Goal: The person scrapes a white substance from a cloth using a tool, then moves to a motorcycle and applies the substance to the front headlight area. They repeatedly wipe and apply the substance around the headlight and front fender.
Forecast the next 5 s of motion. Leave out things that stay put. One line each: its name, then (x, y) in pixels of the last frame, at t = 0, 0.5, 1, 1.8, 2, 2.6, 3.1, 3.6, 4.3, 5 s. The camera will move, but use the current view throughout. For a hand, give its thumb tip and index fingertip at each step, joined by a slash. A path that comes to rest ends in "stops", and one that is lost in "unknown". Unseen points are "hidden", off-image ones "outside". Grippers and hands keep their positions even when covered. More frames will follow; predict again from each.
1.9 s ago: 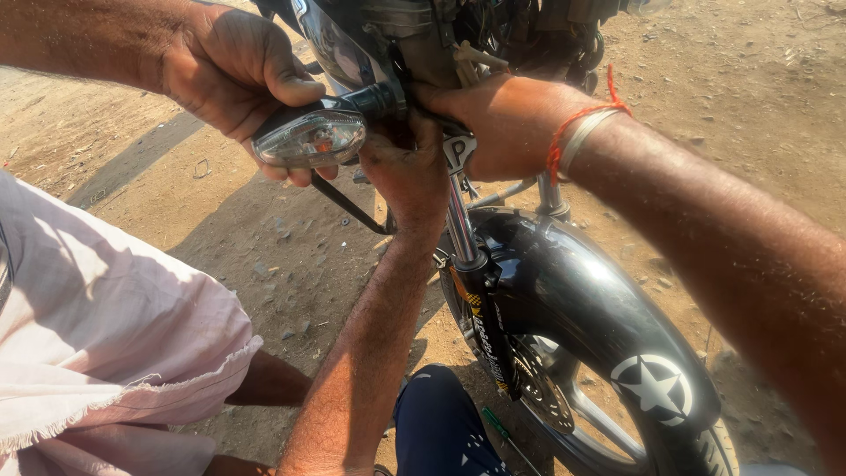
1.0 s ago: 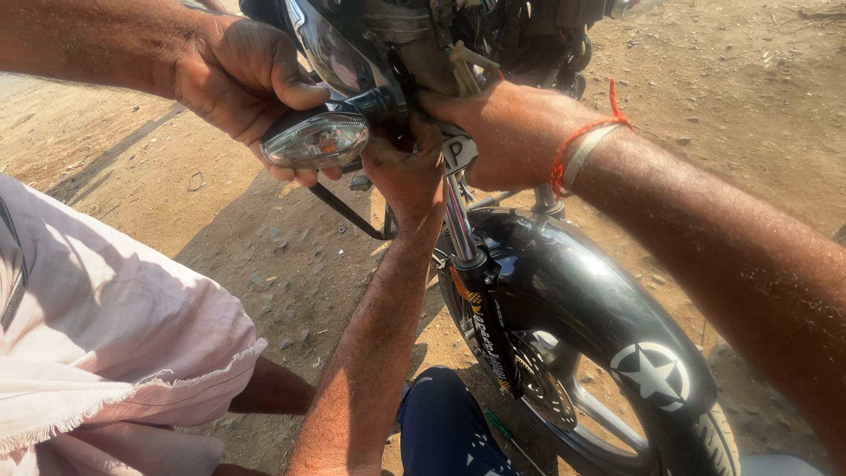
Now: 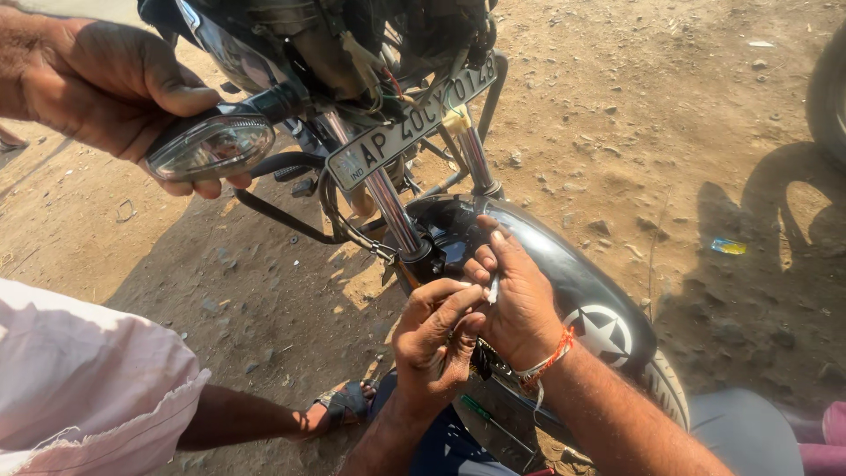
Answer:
small white glue tube: (493, 288) (456, 294) (457, 302) (455, 304) (458, 311) (458, 295) (422, 227) hidden hidden hidden
left hand: (477, 318)/(477, 294) (445, 297)/(447, 278) (436, 302)/(444, 287) (430, 310)/(436, 302) (432, 317)/(444, 307) (446, 302)/(440, 293) (370, 223)/(378, 228) (313, 144)/(326, 130) (362, 140)/(334, 129) (365, 144)/(340, 133)
right hand: (499, 233)/(481, 221) (492, 273)/(461, 268) (475, 310)/(467, 296) (481, 314)/(468, 292) (472, 316)/(459, 296) (475, 299)/(462, 283) (431, 228)/(429, 217) (348, 81)/(340, 72) (358, 75)/(333, 58) (365, 70)/(343, 58)

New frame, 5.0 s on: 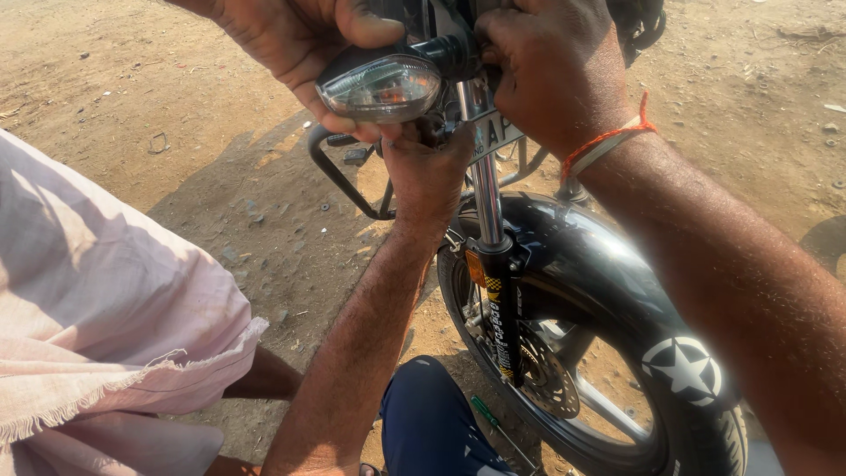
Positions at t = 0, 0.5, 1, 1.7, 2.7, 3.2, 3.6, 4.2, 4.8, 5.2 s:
left hand: (472, 130)/(449, 113) (475, 108)/(451, 93) (471, 96)/(449, 84) (463, 107)/(445, 95) (473, 120)/(451, 106) (473, 118)/(452, 105) (471, 120)/(453, 108) (472, 118)/(452, 106) (471, 123)/(451, 103) (471, 122)/(447, 98)
right hand: (504, 54)/(490, 37) (493, 61)/(488, 42) (500, 59)/(485, 39) (493, 58)/(475, 37) (498, 46)/(486, 40) (492, 50)/(484, 45) (488, 61)/(480, 45) (494, 58)/(485, 47) (488, 72)/(478, 57) (497, 52)/(489, 51)

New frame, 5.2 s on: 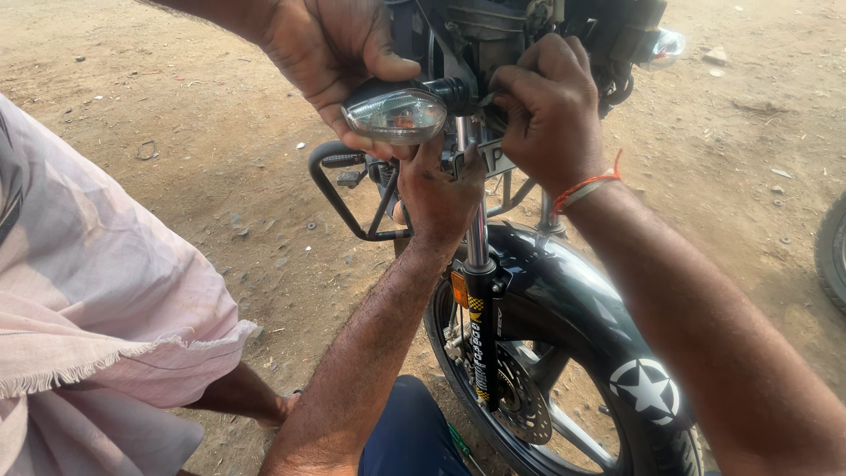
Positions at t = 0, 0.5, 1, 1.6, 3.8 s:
small white glue tube: (486, 99) (485, 104) (484, 110) (561, 262) hidden
left hand: (475, 149)/(456, 126) (477, 150)/(460, 130) (477, 150)/(457, 126) (455, 198)/(446, 156) (386, 423)/(393, 401)
right hand: (506, 91)/(499, 90) (497, 101)/(487, 86) (493, 110)/(494, 100) (567, 279)/(566, 265) (424, 461)/(426, 438)

